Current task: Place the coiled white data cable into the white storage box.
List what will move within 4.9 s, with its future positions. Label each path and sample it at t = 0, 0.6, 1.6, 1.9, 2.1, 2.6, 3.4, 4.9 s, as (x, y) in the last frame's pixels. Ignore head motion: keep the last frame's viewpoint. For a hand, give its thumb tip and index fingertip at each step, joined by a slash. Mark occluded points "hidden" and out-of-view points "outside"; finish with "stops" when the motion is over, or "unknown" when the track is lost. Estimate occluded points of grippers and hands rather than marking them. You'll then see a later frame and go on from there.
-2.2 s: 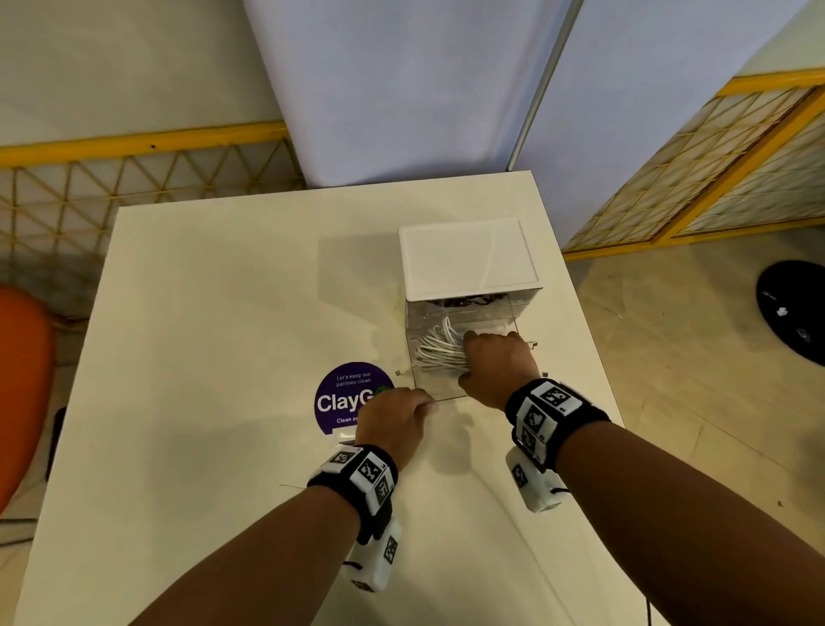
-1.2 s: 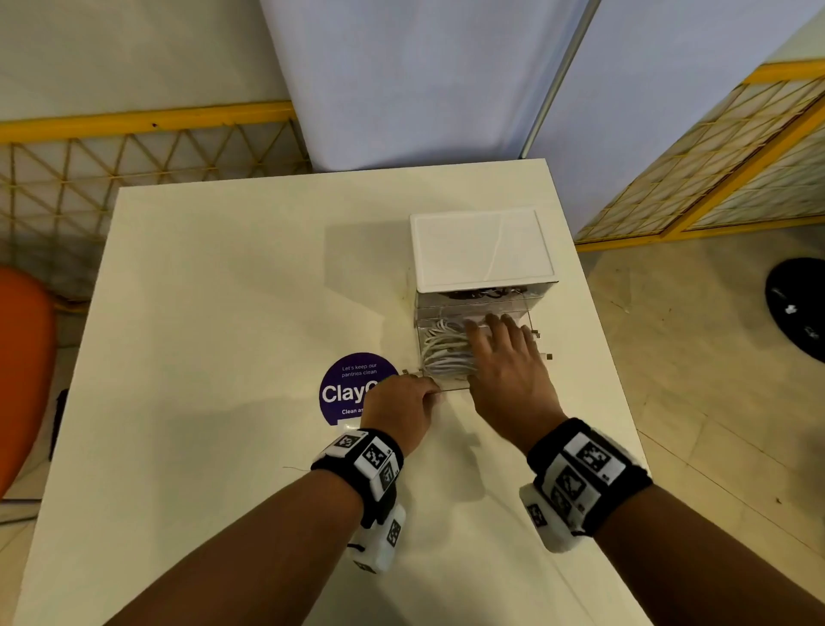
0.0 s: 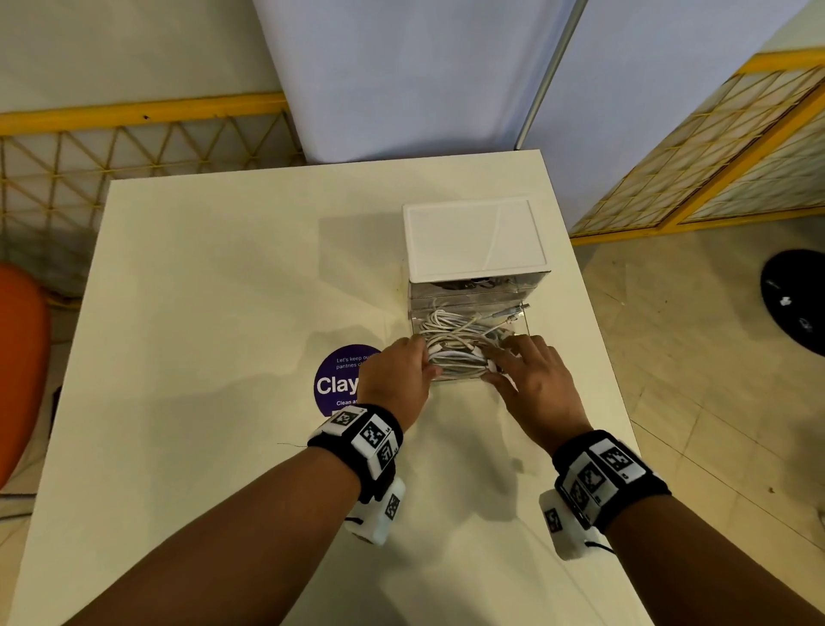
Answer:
coiled white data cable: (462, 342) (468, 338) (463, 341) (463, 341) (464, 341) (466, 340) (466, 344) (490, 324)
left hand: (439, 362)/(422, 359) (452, 362)/(439, 357) (427, 388)/(413, 373) (417, 371)/(420, 370) (422, 352)/(423, 354) (425, 349)/(424, 341) (442, 313)/(421, 223) (457, 292)/(430, 201)
right hand: (488, 375)/(486, 345) (500, 360)/(492, 362) (485, 370)/(477, 373) (487, 364)/(479, 369) (491, 369)/(479, 376) (489, 385)/(483, 381) (493, 400)/(502, 344) (432, 359)/(417, 328)

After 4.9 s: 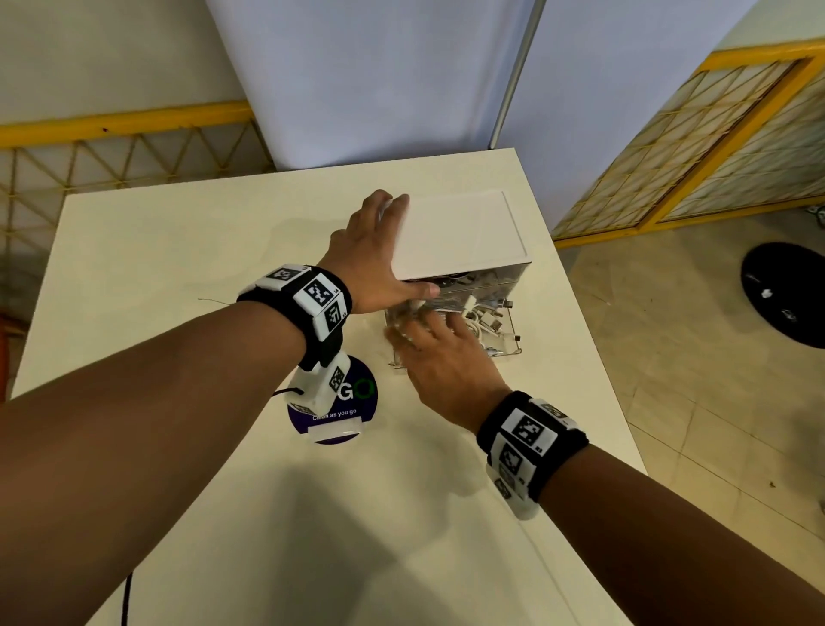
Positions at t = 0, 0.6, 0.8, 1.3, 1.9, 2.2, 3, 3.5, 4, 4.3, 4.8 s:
coiled white data cable: (470, 323) (441, 334) (438, 327) (445, 319) (450, 320) (445, 325) stops
left hand: (434, 290)/(401, 197) (441, 267)/(402, 200) stops
right hand: (412, 363)/(394, 331) (426, 365)/(447, 311) (437, 360)/(450, 316) (420, 369)/(418, 323) (417, 354)/(415, 344) (442, 362)/(435, 357) (481, 368)/(473, 363) (470, 330)/(486, 313) (532, 332)/(524, 323) (512, 331)/(509, 324) (499, 312)/(499, 314)

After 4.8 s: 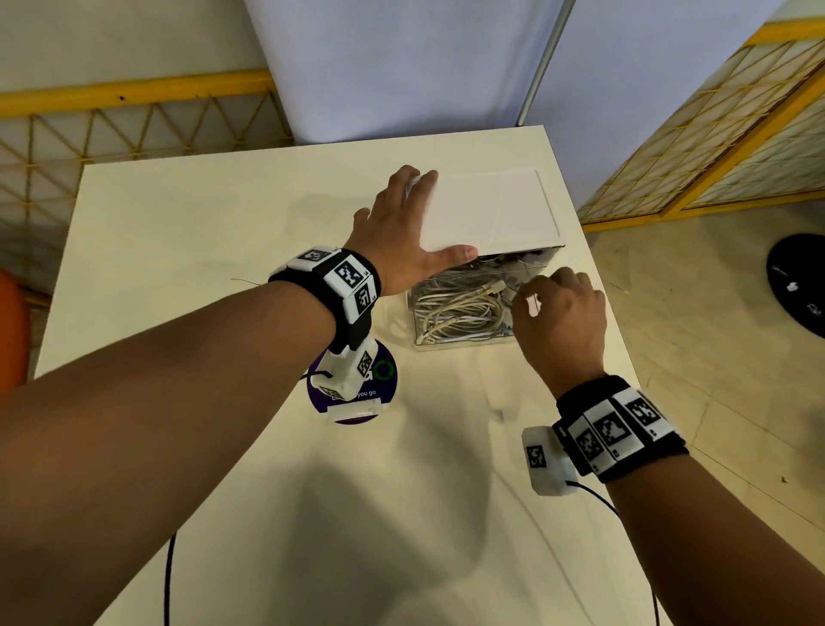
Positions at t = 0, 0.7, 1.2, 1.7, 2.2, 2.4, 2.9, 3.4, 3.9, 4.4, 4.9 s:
coiled white data cable: (467, 314) (470, 314) (472, 313) (468, 299) (463, 291) (481, 293) (469, 299) (465, 296) (462, 297) (464, 295) (470, 290)
clear plastic drawer: (476, 320) (478, 318) (480, 316) (477, 308) stops
right hand: (526, 296)/(525, 298) (441, 358)/(459, 302) (465, 343)/(460, 295) (464, 334)/(460, 301) (425, 325)/(440, 293) (431, 322)/(421, 316) (471, 340)/(458, 313) (476, 331)/(466, 325) (463, 319)/(474, 293) (467, 318)/(454, 306) (447, 322)/(429, 304)

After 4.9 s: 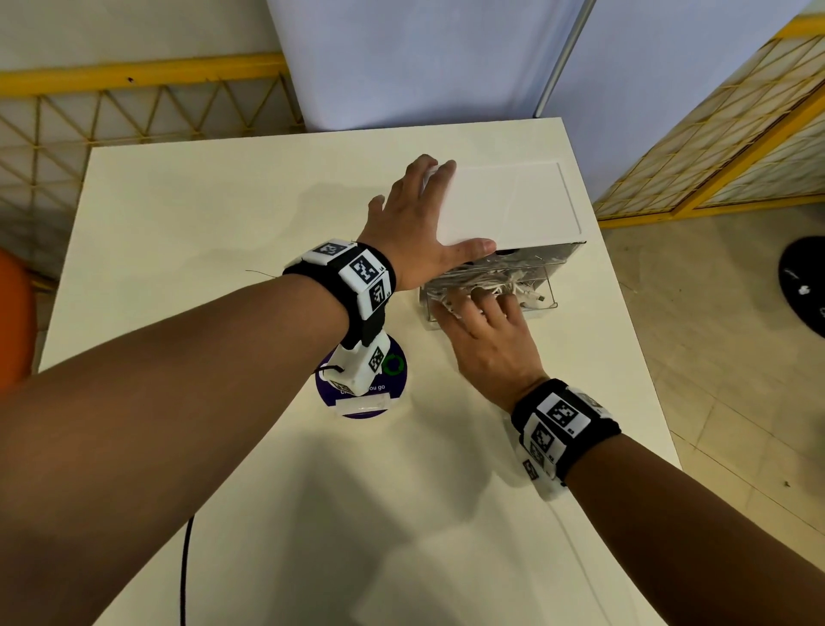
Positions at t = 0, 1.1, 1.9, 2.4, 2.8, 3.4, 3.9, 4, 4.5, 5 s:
right hand: (461, 318)/(442, 298) (469, 325)/(456, 312) (477, 320)/(460, 296) (473, 314)/(473, 312) (521, 303)/(538, 300) (462, 312)/(452, 299) (478, 308)/(467, 304) (477, 310)/(470, 304) (441, 283)/(450, 298) (457, 303)/(461, 295)

